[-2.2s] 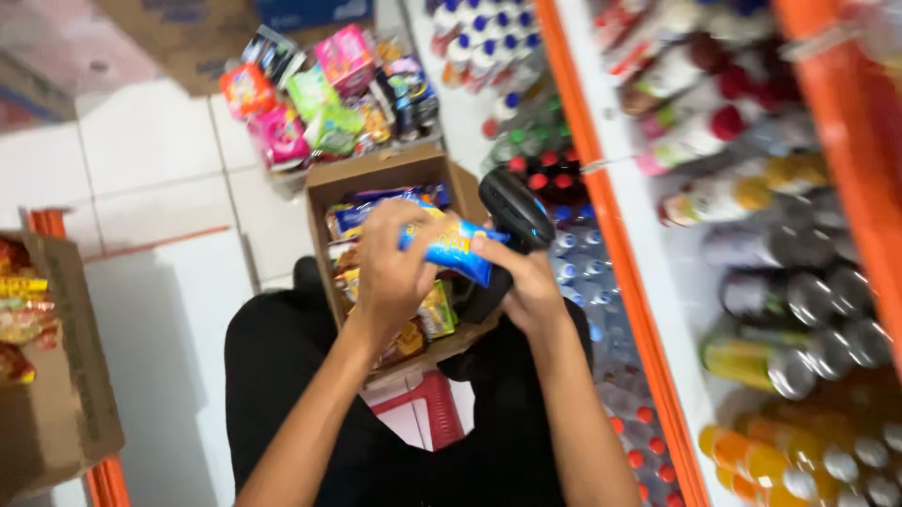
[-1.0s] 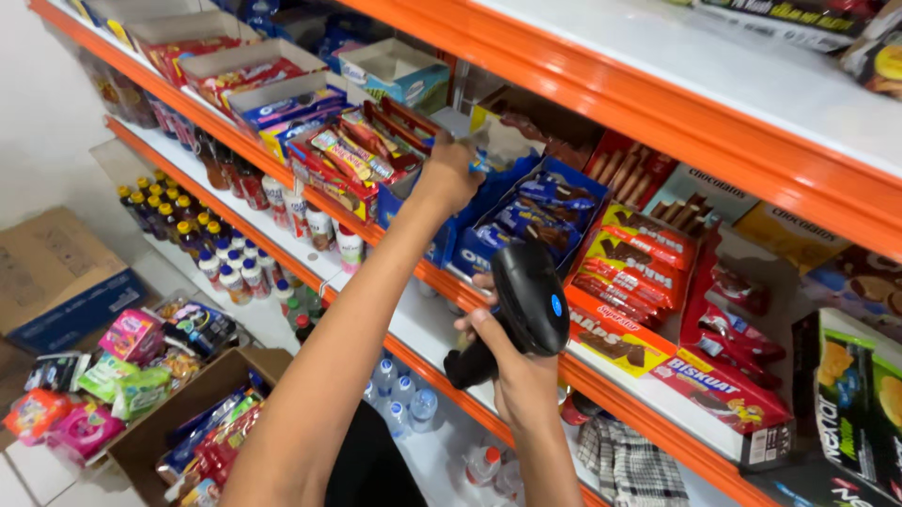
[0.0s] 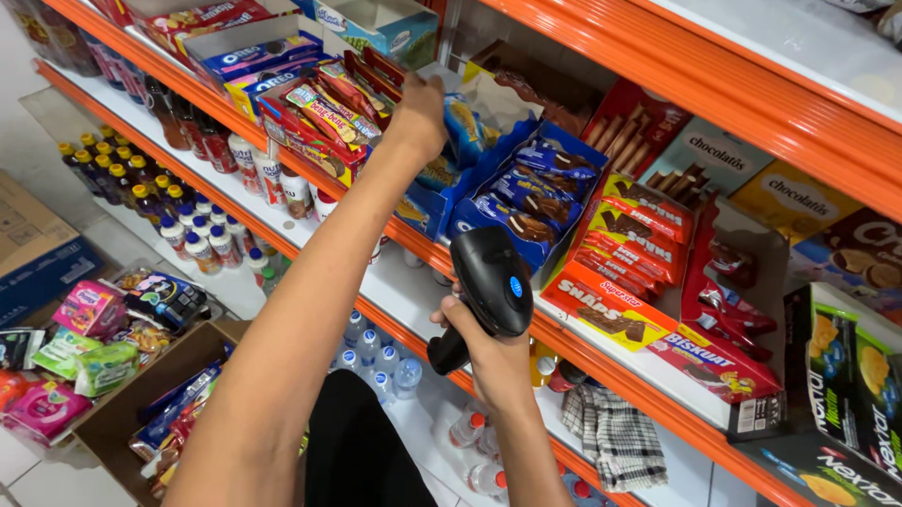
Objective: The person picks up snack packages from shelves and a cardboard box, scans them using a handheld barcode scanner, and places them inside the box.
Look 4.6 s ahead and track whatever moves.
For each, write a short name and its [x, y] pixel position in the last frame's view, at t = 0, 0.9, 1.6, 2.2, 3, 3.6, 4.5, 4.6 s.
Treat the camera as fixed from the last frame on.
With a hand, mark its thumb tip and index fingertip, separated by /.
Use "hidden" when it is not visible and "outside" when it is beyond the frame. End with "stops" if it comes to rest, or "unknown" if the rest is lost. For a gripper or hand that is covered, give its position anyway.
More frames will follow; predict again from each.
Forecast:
black handheld barcode scanner: [488, 286] [396, 306] [264, 329] [275, 315] [237, 369] [238, 431] [274, 357] [292, 338]
light blue and yellow snack pack: [465, 124] [462, 150] stops
blue and pink Oreo pack: hidden hidden hidden hidden [190, 417] [173, 477] [225, 425] [235, 410]
left hand: [433, 126]/[432, 84] [346, 191]/[353, 166] [200, 404]/[198, 396] [252, 357]/[246, 343] [174, 410]/[161, 403] [156, 440]/[179, 412] [244, 439]/[225, 386] [244, 429]/[212, 367]
right hand: [448, 306]/[457, 286] [363, 331]/[371, 311] [258, 350]/[259, 346] [266, 337]/[267, 332] [230, 391]/[223, 385] [251, 447]/[246, 427] [252, 396]/[257, 371] [266, 381]/[269, 351]

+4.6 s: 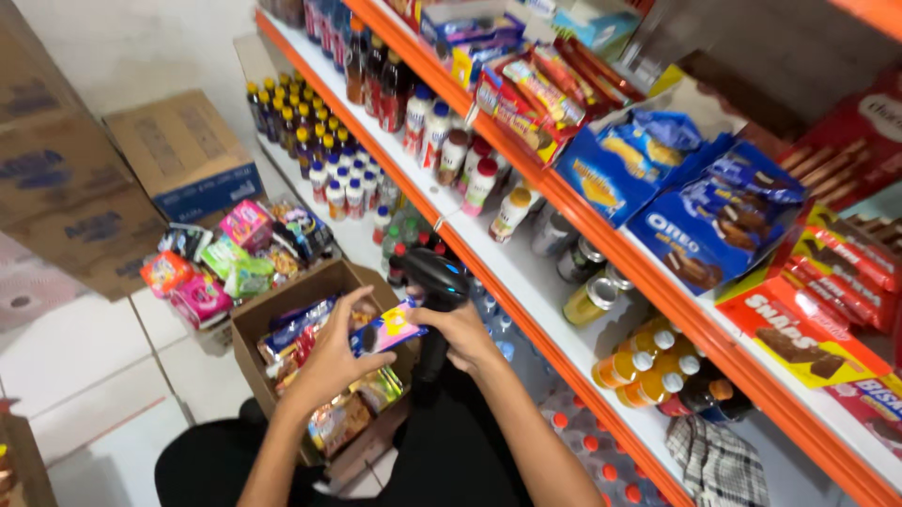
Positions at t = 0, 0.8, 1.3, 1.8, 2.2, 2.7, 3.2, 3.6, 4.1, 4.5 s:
black handheld barcode scanner: [435, 284] [498, 183] [432, 209] [355, 248] [349, 264] [345, 275] [352, 306] [345, 293] [350, 254] [350, 263]
blue and pink Oreo pack: [390, 330] [491, 18] [453, 29] stops
blue Oreo pack: [293, 327] [293, 327] [293, 327] [293, 327] [293, 327] [299, 314] [291, 318] [287, 310] [283, 290] [277, 275]
left hand: [386, 352]/[370, 290] [460, 43]/[467, 22] [422, 98]/[426, 80] [391, 387]/[409, 386] [297, 345]/[290, 341] [276, 348]/[269, 335] [277, 356]/[277, 348] [284, 354]/[280, 350] [295, 329]/[282, 327] [297, 311]/[287, 305]
right hand: [409, 315]/[412, 291] [469, 202]/[472, 188] [412, 223]/[414, 212] [346, 271]/[345, 269] [343, 286]/[342, 284] [347, 294]/[347, 284] [364, 323]/[369, 317] [348, 312]/[350, 307] [338, 275]/[340, 271] [345, 280]/[349, 275]

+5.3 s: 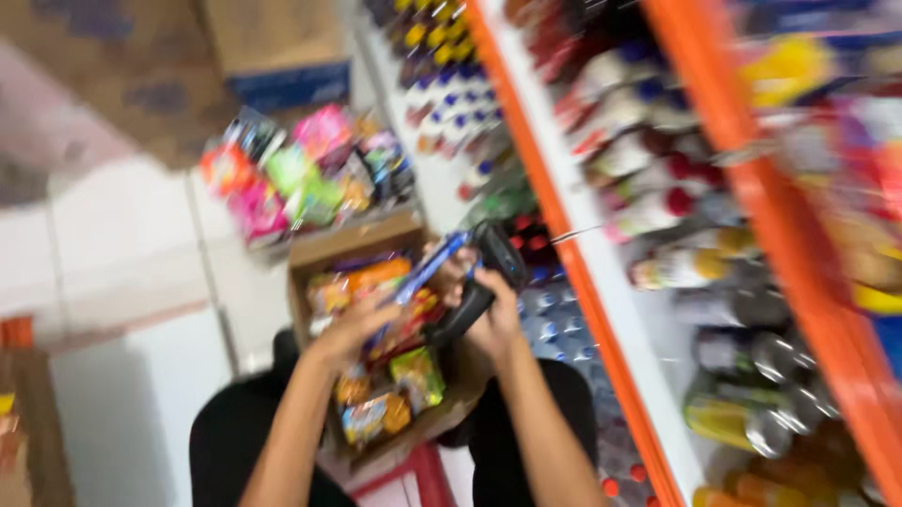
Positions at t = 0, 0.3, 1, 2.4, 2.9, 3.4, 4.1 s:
black handheld barcode scanner: [492, 262] [620, 245] [702, 263] [476, 242] [476, 233] [469, 225] [464, 245]
blue Oreo pack: [423, 275] [576, 348] outside hidden hidden hidden hidden
blue and pink Oreo pack: [358, 223] [358, 223] [358, 223] [358, 223] [358, 223] [373, 246] [375, 220]
left hand: [403, 309]/[412, 293] [478, 307]/[485, 285] outside [377, 281]/[373, 274] [373, 267]/[366, 265] [367, 269]/[371, 260] [355, 224]/[345, 207]
right hand: [476, 270]/[462, 258] [593, 254]/[576, 213] [669, 266]/[664, 221] [464, 261]/[471, 250] [464, 253]/[469, 249] [457, 246]/[464, 237] [451, 259]/[452, 259]

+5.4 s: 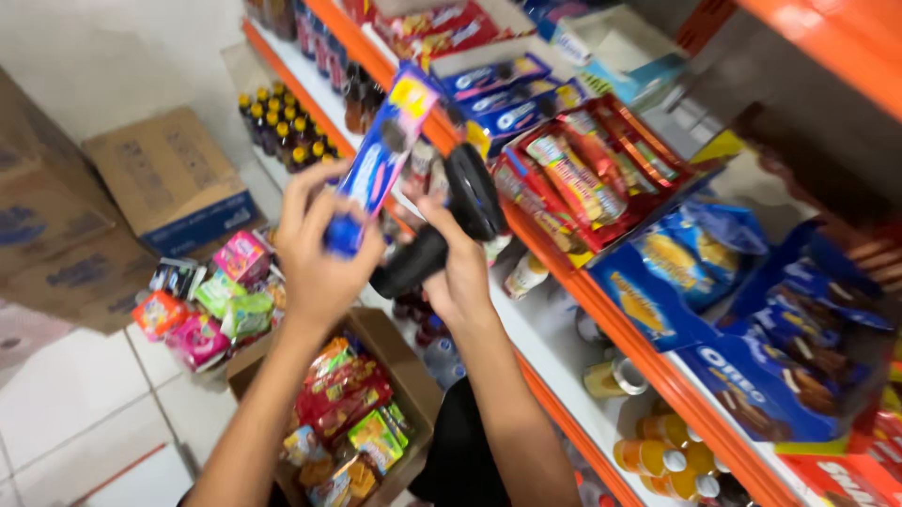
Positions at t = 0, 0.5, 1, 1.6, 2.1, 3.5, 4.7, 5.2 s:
black handheld barcode scanner: [469, 201] [482, 229] [409, 286] [381, 299] [375, 297] stops
blue and pink Oreo pack: [381, 155] [510, 67] hidden hidden hidden hidden hidden hidden
blue and pink Oreo pack: hidden hidden hidden hidden hidden hidden [309, 311] [326, 352]
blue and pink Oreo pack: hidden hidden hidden hidden hidden hidden [295, 371] [328, 411]
left hand: [370, 226]/[358, 217] [480, 97]/[500, 82] [423, 150]/[419, 139] [359, 357]/[353, 346] [354, 341]/[331, 314] [342, 328]/[340, 325] [289, 371]/[283, 371] [309, 383]/[294, 366]
right hand: [422, 211]/[424, 203] [444, 242]/[453, 238] [386, 307]/[390, 299] [367, 320]/[368, 311] [364, 316]/[370, 311] [359, 317]/[366, 309] [362, 309]/[363, 302] [363, 313]/[370, 299]

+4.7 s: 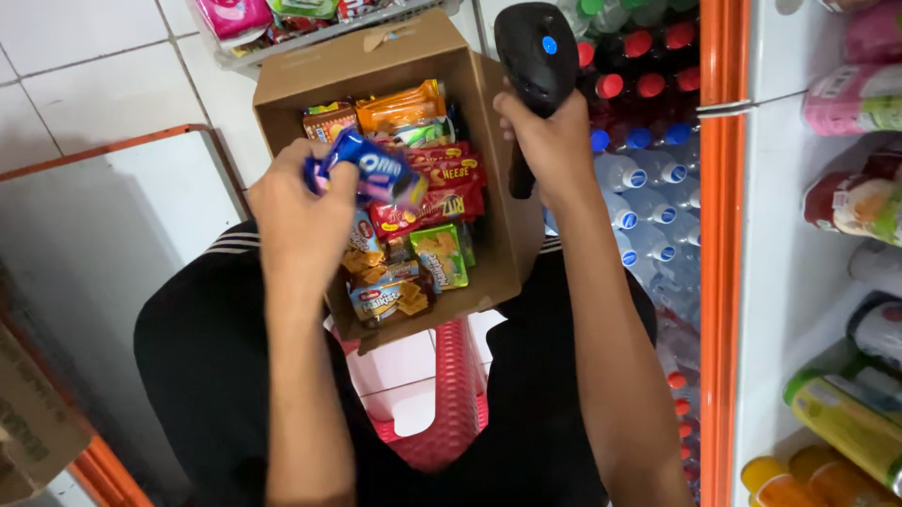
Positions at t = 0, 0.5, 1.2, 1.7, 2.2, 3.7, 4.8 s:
black handheld barcode scanner: [536, 62] [530, 70] [544, 84] [546, 78] [463, 108] [522, 129] [864, 365]
blue and pink Oreo pack: hidden [412, 200] [405, 151] stops
blue and pink Oreo pack: [345, 183] [389, 237] [396, 249] stops
blue and pink Oreo pack: hidden hidden hidden hidden [382, 160] [411, 194] hidden
left hand: [342, 166]/[334, 157] [377, 174]/[362, 139] [454, 127]/[446, 110] [452, 114]/[449, 105] [370, 144]/[365, 136] [414, 179]/[433, 177] unknown
right hand: [501, 98]/[507, 84] [500, 106]/[522, 83] [514, 117]/[523, 121] [510, 113]/[515, 110] [441, 138]/[439, 120] [493, 137]/[483, 119] [778, 392]/[770, 313]

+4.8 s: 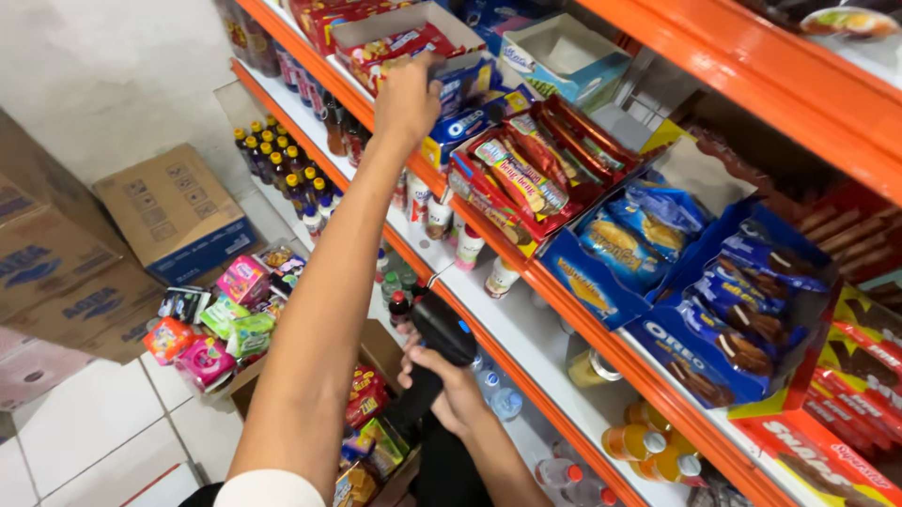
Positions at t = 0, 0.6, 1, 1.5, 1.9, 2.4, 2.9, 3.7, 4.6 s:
black handheld barcode scanner: [438, 332] [436, 326] [409, 340] [357, 338] [342, 348] [334, 358] [351, 329] [342, 401] [346, 398]
blue and pink Oreo pack: [281, 354] [281, 354] [281, 354] [281, 354] [291, 415] [275, 390] [281, 354] [260, 371] [261, 373]
left hand: [436, 82]/[440, 66] [437, 101]/[455, 81] [452, 127]/[462, 115] [293, 397]/[286, 387] [313, 425]/[295, 408] [307, 391]/[308, 385] [316, 353]/[312, 356] [300, 372]/[302, 361] [306, 376]/[293, 366]
right hand: [417, 353]/[410, 334] [413, 343]/[415, 339] [385, 362]/[387, 357] [354, 362]/[358, 359] [343, 367]/[347, 360] [331, 381]/[331, 378] [340, 342]/[338, 347] [357, 405]/[348, 391] [355, 409]/[349, 395]

